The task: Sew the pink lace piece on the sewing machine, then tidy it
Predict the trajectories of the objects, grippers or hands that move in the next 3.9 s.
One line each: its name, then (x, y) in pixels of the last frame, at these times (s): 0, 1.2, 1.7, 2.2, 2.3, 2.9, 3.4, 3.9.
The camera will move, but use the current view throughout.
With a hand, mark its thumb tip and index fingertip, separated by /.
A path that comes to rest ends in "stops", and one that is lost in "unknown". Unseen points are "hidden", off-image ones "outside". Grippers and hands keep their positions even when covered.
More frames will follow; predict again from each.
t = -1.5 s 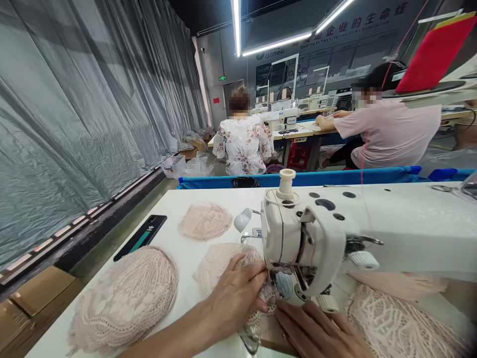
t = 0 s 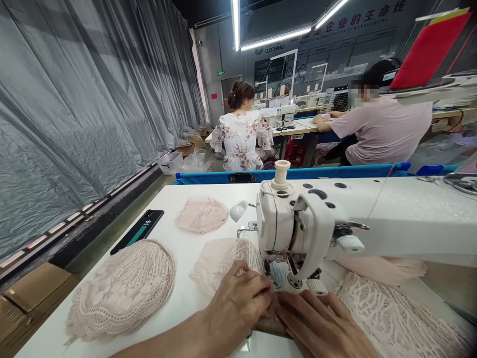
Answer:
left hand: (274, 299)/(278, 296) (276, 304)/(265, 302) (278, 303)/(270, 299) (273, 300)/(269, 293) (271, 297)/(269, 294) (273, 292)/(270, 293) (287, 315)/(272, 294) (286, 324)/(274, 294)
right hand: (298, 330)/(276, 311) (293, 285)/(281, 278) (291, 285)/(281, 282) (289, 293)/(278, 277) (290, 295)/(284, 287) (290, 296)/(278, 282) stops

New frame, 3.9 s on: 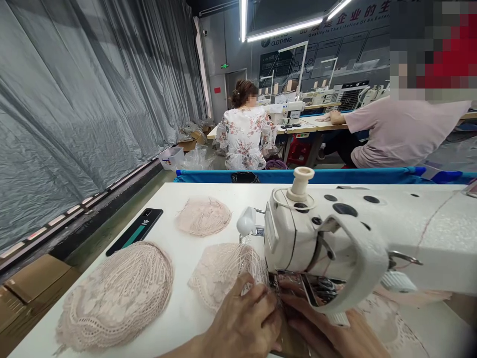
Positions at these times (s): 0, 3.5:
pink lace piece: (226, 274) (280, 340)
left hand: (291, 346)/(279, 311) (276, 324)/(278, 318)

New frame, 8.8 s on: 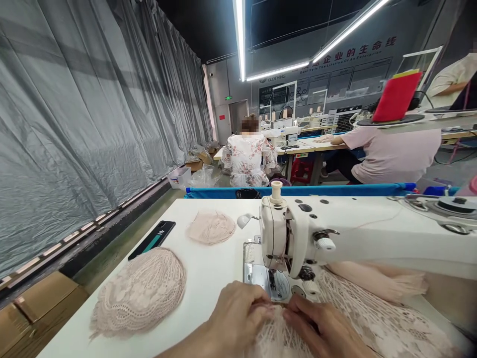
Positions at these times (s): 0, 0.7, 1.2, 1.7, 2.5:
pink lace piece: (276, 335) (281, 331) (269, 325) (274, 313) (273, 300)
left hand: (267, 311)/(269, 314) (265, 301)/(271, 299) (257, 288)/(261, 288) (272, 301)/(270, 295) (272, 322)/(271, 337)
right hand: (286, 307)/(294, 329) (296, 306)/(289, 295) unknown

